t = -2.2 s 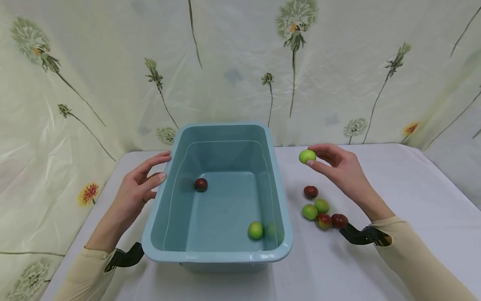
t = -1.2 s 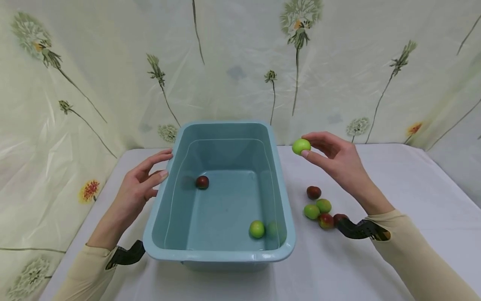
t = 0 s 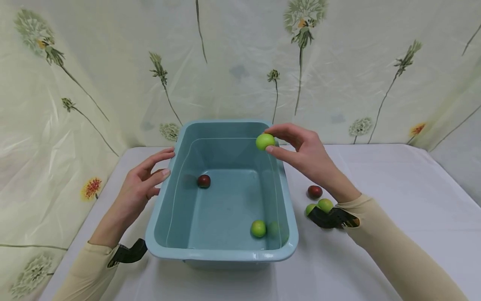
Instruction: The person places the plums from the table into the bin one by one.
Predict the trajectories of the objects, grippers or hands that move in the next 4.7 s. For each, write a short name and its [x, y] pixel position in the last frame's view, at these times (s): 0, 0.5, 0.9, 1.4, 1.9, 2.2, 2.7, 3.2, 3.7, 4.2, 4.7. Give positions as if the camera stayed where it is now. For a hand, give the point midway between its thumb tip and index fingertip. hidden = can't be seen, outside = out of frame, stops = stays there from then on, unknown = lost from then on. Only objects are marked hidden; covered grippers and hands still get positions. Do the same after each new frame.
green plum: [265, 142] [251, 148] [221, 199] stops
right hand: [276, 142] [261, 149] [260, 150] [272, 149] [284, 147] [291, 148] [298, 149] [304, 154] [314, 160] [321, 167] [325, 176]

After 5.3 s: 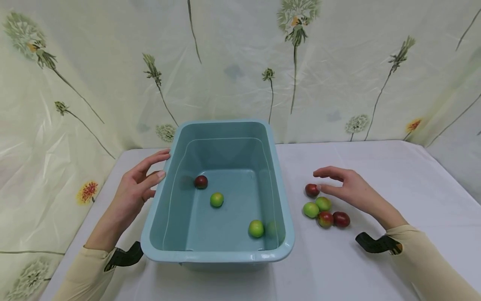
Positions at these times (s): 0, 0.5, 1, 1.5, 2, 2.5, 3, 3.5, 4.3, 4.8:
dark red plum: [312, 191] [312, 191] [312, 190] [311, 189] [310, 185] [309, 180] [308, 172] [306, 168] [307, 157] [302, 148]
right hand: [322, 180] [319, 184] [318, 187] [317, 187] [316, 183] [315, 178] [315, 171] [315, 166] [316, 156] [311, 148]

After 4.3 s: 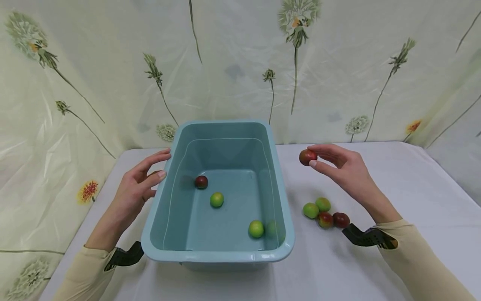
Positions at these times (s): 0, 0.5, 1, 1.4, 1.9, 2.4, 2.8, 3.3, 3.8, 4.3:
dark red plum: [307, 157] [302, 149] [291, 143] [278, 145] [261, 148] [249, 152] [255, 200] stops
right hand: [316, 157] [311, 149] [301, 143] [288, 145] [273, 147] [259, 153] [258, 155] [266, 153] [277, 151] [288, 152]

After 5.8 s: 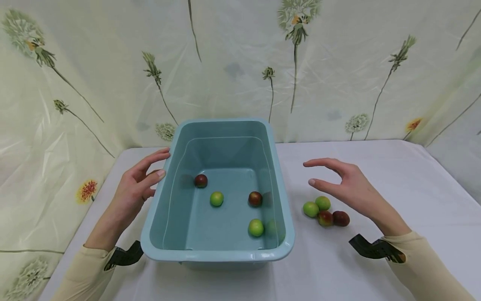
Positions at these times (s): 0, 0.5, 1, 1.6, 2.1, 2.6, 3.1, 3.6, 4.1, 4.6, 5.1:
green plum: [310, 209] [310, 209] [310, 209] [310, 209] [310, 209] [311, 205] [309, 197] [307, 189] [309, 176] [309, 164] [303, 155]
right hand: [314, 172] [319, 182] [320, 193] [316, 201] [316, 206] [315, 203] [314, 196] [313, 187] [315, 174] [315, 163] [310, 154]

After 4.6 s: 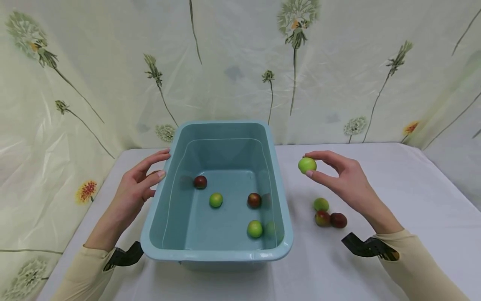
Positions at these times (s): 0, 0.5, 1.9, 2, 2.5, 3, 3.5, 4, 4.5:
green plum: [307, 166] [302, 156] [264, 150] [261, 151] [249, 158] [204, 170] stops
right hand: [314, 165] [308, 156] [274, 149] [271, 150] [259, 158] [262, 156] [272, 154] [284, 153] [299, 155]

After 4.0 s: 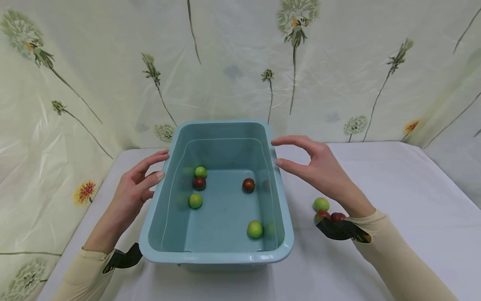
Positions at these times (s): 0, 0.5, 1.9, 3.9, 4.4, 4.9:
right hand: [284, 153] [299, 155] [322, 179] [327, 199] [327, 201] [326, 195]

